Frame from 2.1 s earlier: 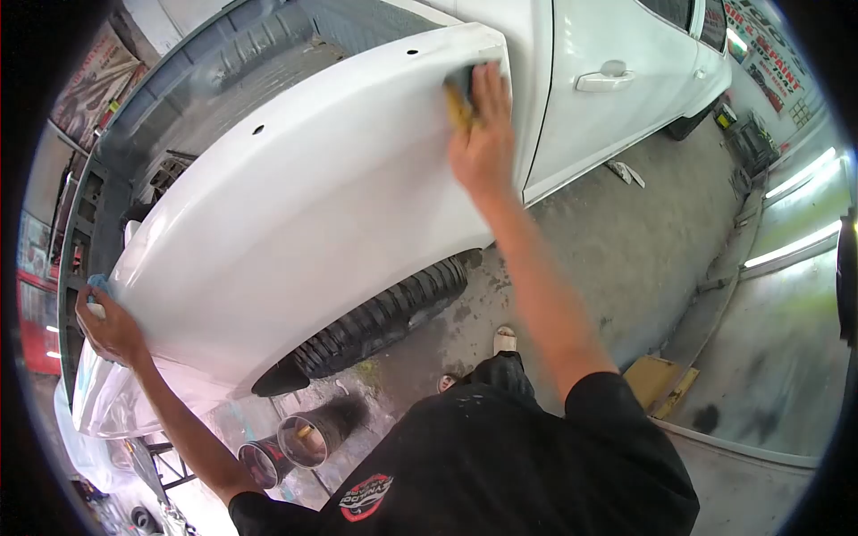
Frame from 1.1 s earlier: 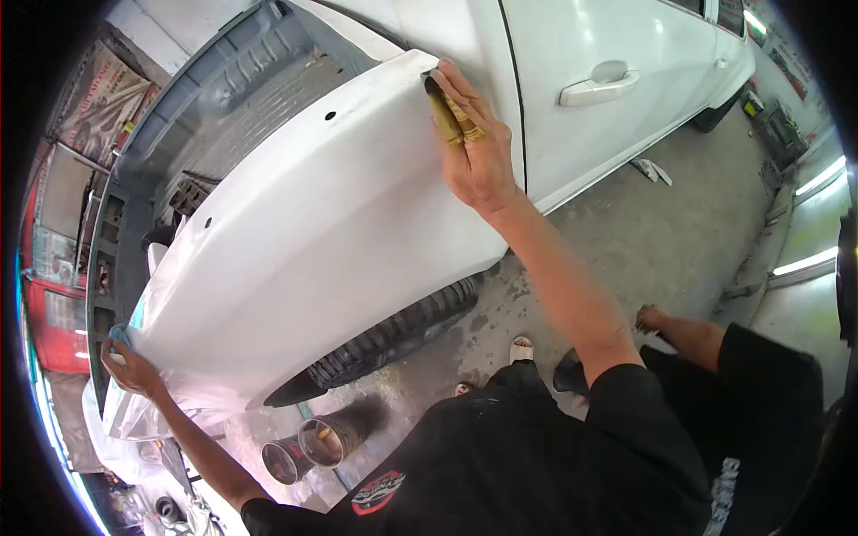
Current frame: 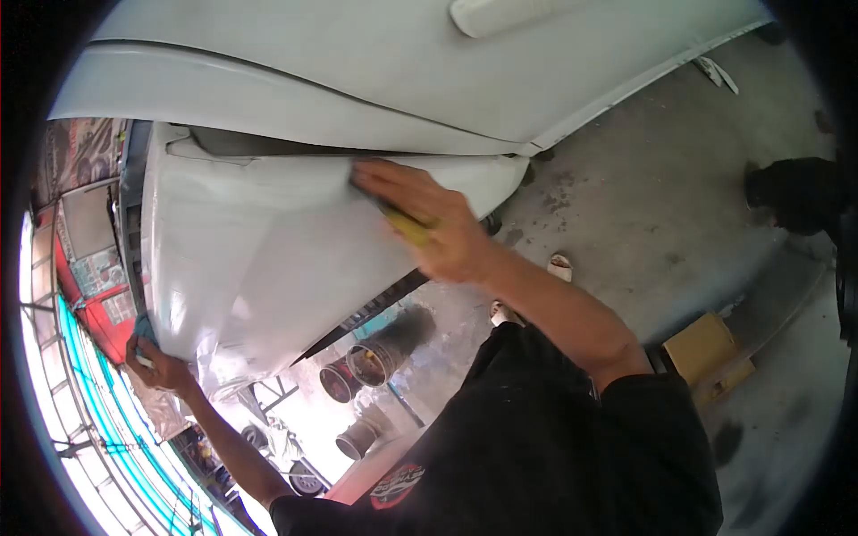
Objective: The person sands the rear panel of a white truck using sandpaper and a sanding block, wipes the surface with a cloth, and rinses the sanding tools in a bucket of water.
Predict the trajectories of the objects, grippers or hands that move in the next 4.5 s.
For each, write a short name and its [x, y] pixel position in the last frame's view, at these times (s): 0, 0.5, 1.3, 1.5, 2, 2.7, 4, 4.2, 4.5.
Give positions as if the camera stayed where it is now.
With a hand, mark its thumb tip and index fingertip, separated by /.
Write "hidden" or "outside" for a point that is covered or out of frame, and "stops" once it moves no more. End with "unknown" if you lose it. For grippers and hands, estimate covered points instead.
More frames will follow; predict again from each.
gray sandpaper with yellow backing: [386, 208] [464, 197] [493, 178] [447, 200] [474, 201] [488, 174] [471, 191] [469, 189] [463, 182]
right hand: [401, 220]/[366, 183] [441, 204]/[423, 171] [477, 187]/[482, 162] [444, 210]/[444, 170] [462, 201]/[459, 173] [483, 194]/[478, 179] [461, 194]/[463, 167] [460, 194]/[457, 169] [452, 196]/[454, 175]

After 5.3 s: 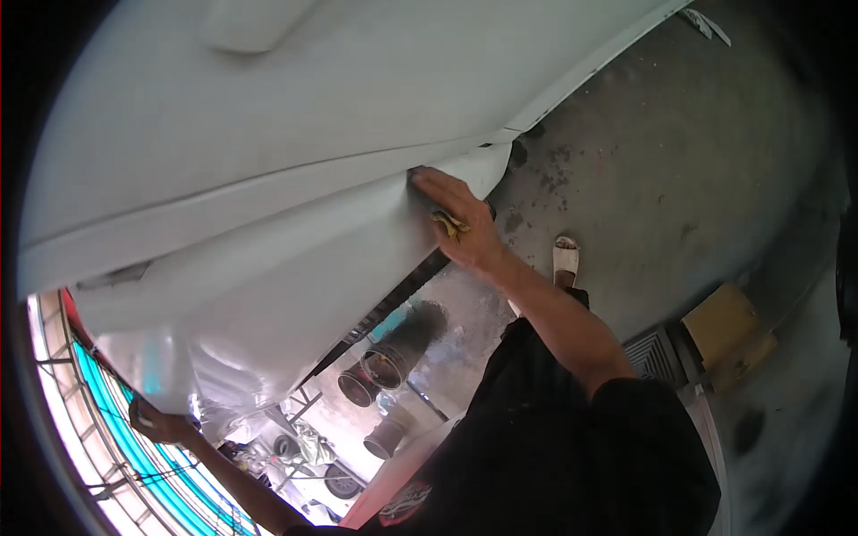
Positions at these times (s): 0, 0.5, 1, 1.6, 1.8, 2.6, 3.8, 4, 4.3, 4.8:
gray sandpaper with yellow backing: [436, 212] [478, 171] [475, 171] [503, 160] [496, 164] [415, 205] [468, 185] [476, 186] [472, 205] [485, 177]
right hand: [435, 207]/[430, 173] [469, 179]/[466, 151] [476, 177]/[462, 157] [506, 171]/[499, 148] [497, 168]/[491, 145] [422, 202]/[415, 161] [453, 200]/[467, 181] [462, 195]/[474, 179] [462, 205]/[477, 190] [467, 190]/[480, 173]

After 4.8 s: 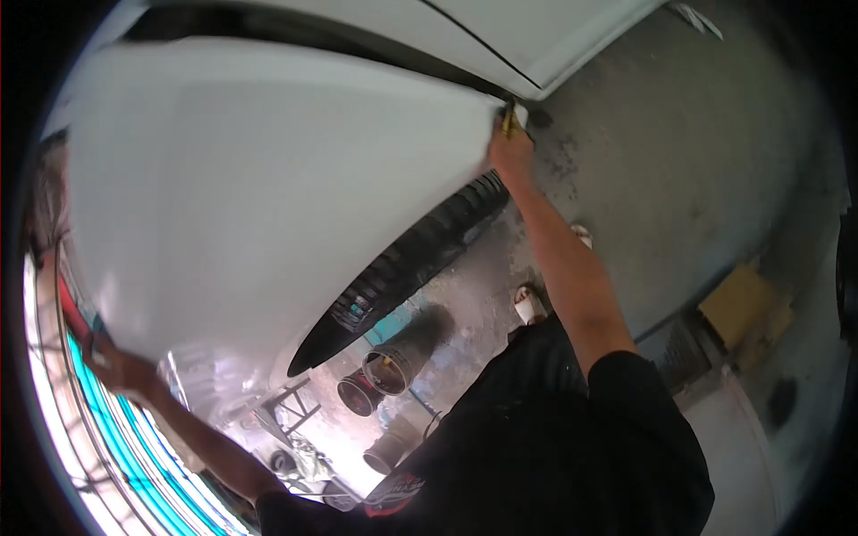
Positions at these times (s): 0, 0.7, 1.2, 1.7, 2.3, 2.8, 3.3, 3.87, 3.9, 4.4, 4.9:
gray sandpaper with yellow backing: [509, 118] [433, 189] [201, 188] [202, 378] [185, 381] [193, 419] [194, 433] [204, 430] [203, 428] [212, 433] [216, 433]
blue cloth: [97, 332] [92, 316] [116, 359] [170, 431] [298, 429] [417, 452] [420, 460] [411, 452] [414, 453] [405, 451] [427, 452]
small white block: hidden [90, 208] [112, 325] [161, 418] [321, 462] [414, 465] [418, 473] [409, 462] [412, 463] [403, 458] [424, 459]
left hand: [104, 332]/[94, 328] [83, 196]/[61, 202] [109, 326]/[93, 323] [153, 414]/[149, 419] [288, 440]/[288, 436] [405, 459]/[405, 456] [411, 467]/[412, 464] [403, 457]/[404, 453] [404, 457]/[405, 453] [396, 453]/[398, 449] [418, 454]/[420, 451]
right hand: [492, 128]/[503, 117] [425, 214]/[426, 172] [214, 232]/[173, 139] [192, 363]/[173, 367] [173, 371]/[165, 382] [181, 415]/[180, 423] [184, 429]/[183, 433] [193, 427]/[193, 433] [191, 425]/[193, 432] [203, 431]/[200, 433] [206, 431]/[204, 433]

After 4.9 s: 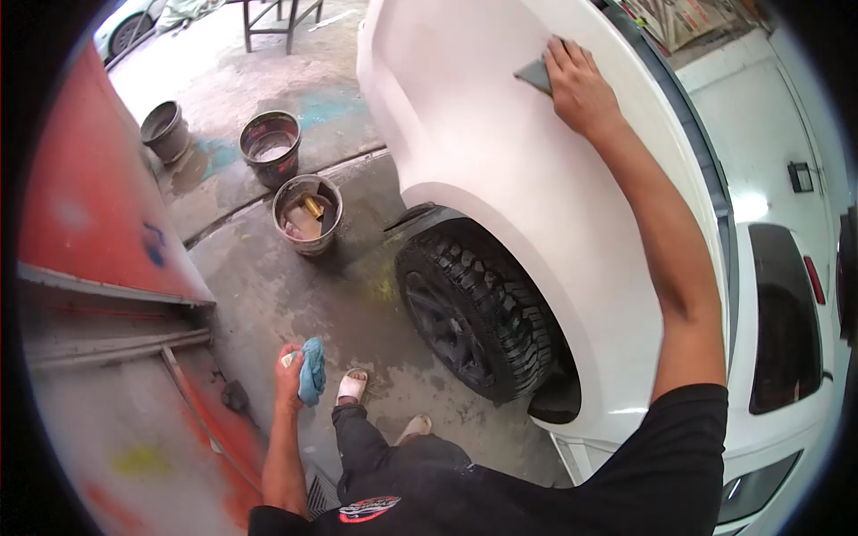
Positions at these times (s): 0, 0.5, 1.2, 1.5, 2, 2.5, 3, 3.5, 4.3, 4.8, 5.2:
gray sandpaper with yellow backing: [539, 74] [585, 80] [614, 70] [724, 332] [670, 157] [660, 355] [627, 367] [555, 189] [394, 257] [323, 221] [327, 214]
blue cloth: [311, 371] [305, 345] [323, 344] [324, 345] [350, 326] [341, 330] [332, 361] [318, 287] [316, 223] stops
small white block: [288, 359] [282, 332] [313, 333] [322, 335] [363, 318] [355, 322] [316, 351] [304, 270] [301, 191] [297, 201] [297, 191]
left hand: [300, 354]/[298, 350] [299, 327]/[299, 323] [331, 328]/[330, 324] [338, 333]/[338, 329] [375, 322]/[374, 315] [376, 324]/[375, 319] [330, 346]/[330, 342] [321, 263]/[318, 257] [306, 187]/[303, 189] [300, 195]/[301, 196] [299, 198]/[294, 202]
right hand: [571, 82]/[562, 58] [616, 96]/[607, 66] [634, 94]/[626, 82] [721, 327]/[730, 308] [678, 189]/[691, 161] [670, 365]/[679, 337] [641, 370]/[642, 339] [573, 206]/[573, 173] [384, 257]/[388, 262] [323, 219]/[324, 227] [324, 213]/[329, 222]

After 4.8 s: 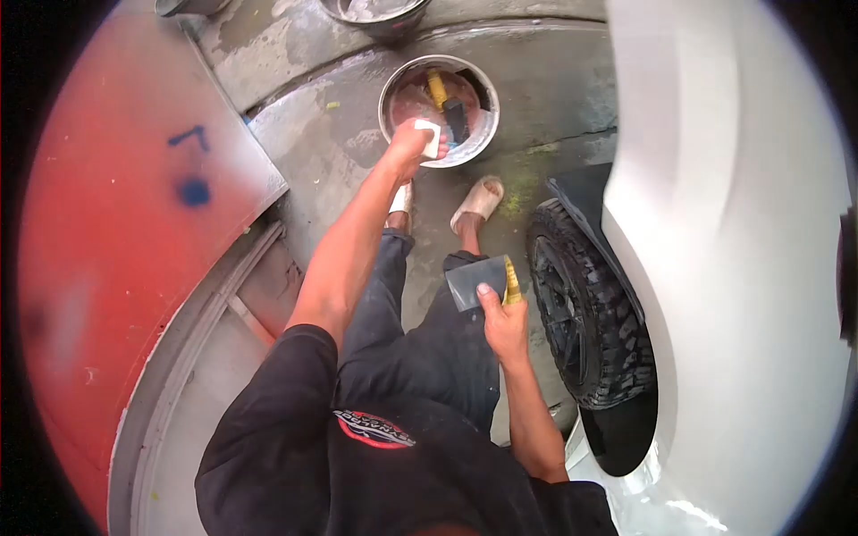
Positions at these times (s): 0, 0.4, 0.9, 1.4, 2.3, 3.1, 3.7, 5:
gray sandpaper with yellow backing: [483, 283] [482, 197] [424, 151] [413, 149] [391, 146] [365, 220] [457, 271] [357, 123]
blue cloth: [453, 134] [453, 134] [453, 134] [460, 144] [482, 176] hidden [810, 417] [347, 131]
small white block: [428, 137] [429, 113] hidden hidden hidden hidden hidden hidden
left hand: [434, 128]/[436, 126] [433, 139]/[421, 128] [425, 153]/[424, 140] [424, 119]/[420, 119] [386, 153]/[386, 135] [357, 235]/[367, 198] [441, 276]/[456, 249] [341, 120]/[364, 122]
right hand: [484, 287]/[482, 292] [479, 199]/[483, 210] [441, 157]/[436, 162] [425, 137]/[424, 134] [496, 196]/[504, 183] unknown

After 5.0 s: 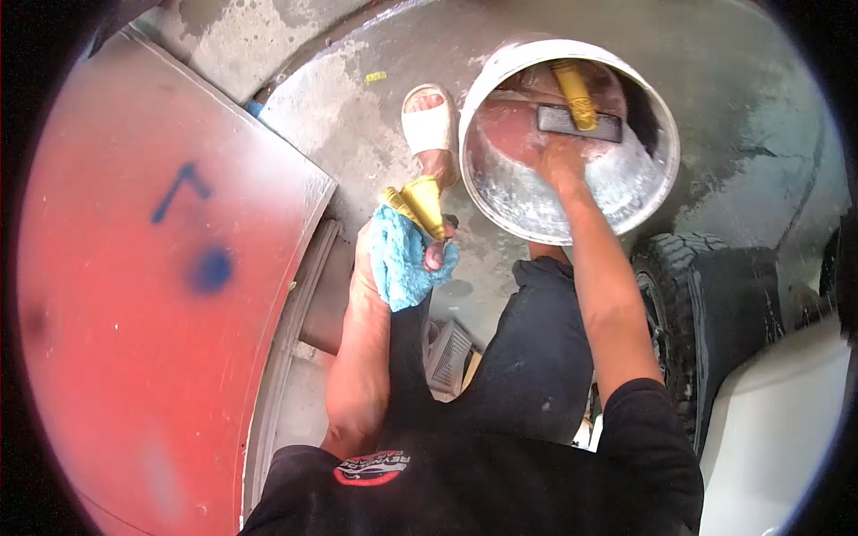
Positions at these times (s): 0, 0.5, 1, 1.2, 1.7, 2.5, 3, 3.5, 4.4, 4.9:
gray sandpaper with yellow backing: [420, 209] [452, 186] [458, 178] [460, 176] [474, 176] [464, 173] [480, 173] [483, 174] [442, 141] [438, 141]
blue cloth: [406, 260] [408, 225] [412, 215] [411, 213] [422, 209] [412, 203] [430, 207] [431, 214] [403, 195] [401, 195]
black sanding block: [579, 123] [579, 123] [579, 123] [579, 123] [579, 123] [579, 123] [572, 108] [568, 108] [557, 108] [557, 108]
thin flat stick: [536, 98] hidden hidden hidden [518, 136] hidden hidden hidden [517, 97] hidden
left hand: [387, 204]/[435, 208] [392, 163]/[442, 166] [397, 155]/[437, 156] [400, 153]/[443, 160] [414, 150]/[448, 165] [401, 142]/[437, 155] [434, 145]/[455, 169] [433, 146]/[453, 170] [381, 133]/[424, 147] [378, 134]/[420, 149]
right hand: [535, 152]/[550, 142] [534, 138]/[545, 130] [541, 125]/[551, 116] [553, 123]/[562, 113] [535, 142]/[542, 132] [549, 125]/[557, 111] [524, 117]/[539, 116] [506, 118]/[502, 111] [619, 211]/[605, 151] [617, 118]/[609, 104]

